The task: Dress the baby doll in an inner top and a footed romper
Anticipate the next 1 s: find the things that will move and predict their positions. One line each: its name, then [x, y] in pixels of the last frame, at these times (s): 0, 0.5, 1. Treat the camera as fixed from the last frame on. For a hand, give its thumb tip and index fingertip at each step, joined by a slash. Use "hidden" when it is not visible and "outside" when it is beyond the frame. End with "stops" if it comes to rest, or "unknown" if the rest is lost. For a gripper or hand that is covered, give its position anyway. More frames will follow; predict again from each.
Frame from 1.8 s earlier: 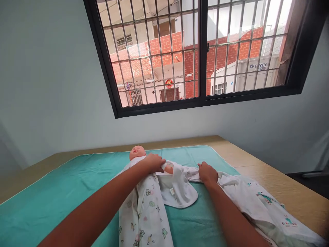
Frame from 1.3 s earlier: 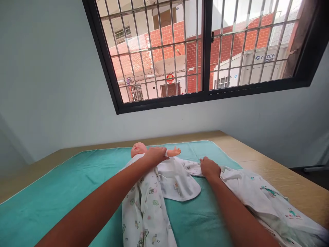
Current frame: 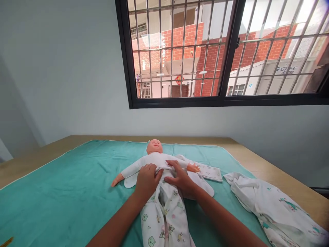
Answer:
baby doll with white cloth body: [157, 162] [156, 170] [156, 170]
white printed baby pants: [164, 211] [167, 221] [164, 218]
left hand: [160, 170]/[157, 175] [155, 207]/[154, 191] unknown
right hand: [166, 180]/[166, 163] [171, 184]/[176, 186] [184, 233]/[174, 187]

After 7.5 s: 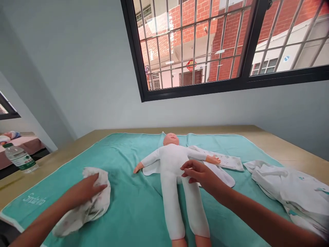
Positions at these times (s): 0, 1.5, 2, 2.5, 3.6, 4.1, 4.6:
baby doll with white cloth body: [174, 163] [106, 143] [92, 152] [96, 156] stops
white printed baby pants: [90, 204] [101, 202] stops
white baby top with small pale prints: [218, 169] [218, 169] [218, 169] [218, 169] [113, 180] hidden hidden
left hand: [106, 182]/[102, 180] [89, 148]/[97, 154] [78, 158]/[84, 161] unknown
right hand: [185, 170]/[183, 172] [127, 131]/[129, 135] [108, 142]/[112, 143] [154, 156]/[156, 150] [164, 223]/[155, 220] [250, 236]/[232, 225] outside

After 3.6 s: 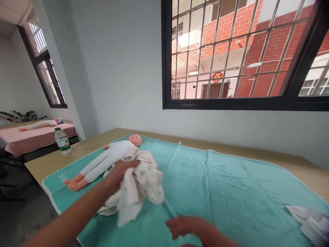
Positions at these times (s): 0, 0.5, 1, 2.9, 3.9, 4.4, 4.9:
white baby top with small pale prints: [140, 182] hidden hidden [119, 176] stops
white inner top with teal-print sleeves: [311, 221] [311, 221] [311, 221] [195, 237] [196, 218] [212, 198] [205, 188]
right hand: [181, 246]/[170, 238] outside outside outside [302, 227]/[297, 219] [294, 161]/[287, 166] [237, 178]/[237, 176]

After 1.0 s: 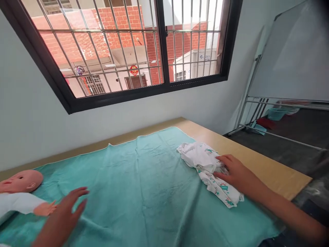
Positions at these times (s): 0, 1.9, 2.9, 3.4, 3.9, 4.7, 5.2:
white inner top with teal-print sleeves: [199, 156] [118, 232] [92, 228] [109, 191] [133, 173] [133, 171] [134, 164]
right hand: [214, 171]/[214, 160] outside [150, 168]/[154, 162] [148, 126]/[151, 129] [150, 148]/[150, 147] [152, 160]/[152, 161] [163, 142]/[165, 142]

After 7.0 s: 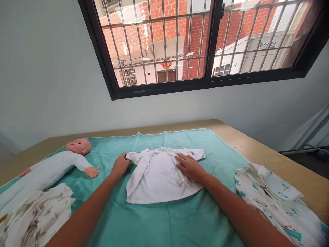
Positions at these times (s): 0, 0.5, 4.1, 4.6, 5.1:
baby doll with white cloth body: [45, 173] [45, 173] [94, 148] [134, 154] [165, 160]
white inner top with teal-print sleeves: [162, 176] [160, 175] [142, 182] stops
right hand: [178, 166]/[174, 158] [177, 165]/[174, 159] [118, 136]/[116, 134] unknown

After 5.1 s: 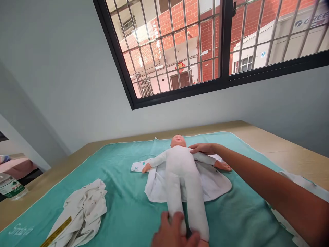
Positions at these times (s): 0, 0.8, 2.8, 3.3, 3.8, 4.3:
baby doll with white cloth body: [181, 164] [182, 157] hidden hidden [173, 168] [174, 177]
white inner top with teal-print sleeves: [159, 183] [154, 178] [150, 172] [139, 163] [149, 157] [151, 157]
right hand: [193, 150]/[190, 149] [154, 163]/[156, 158] unknown

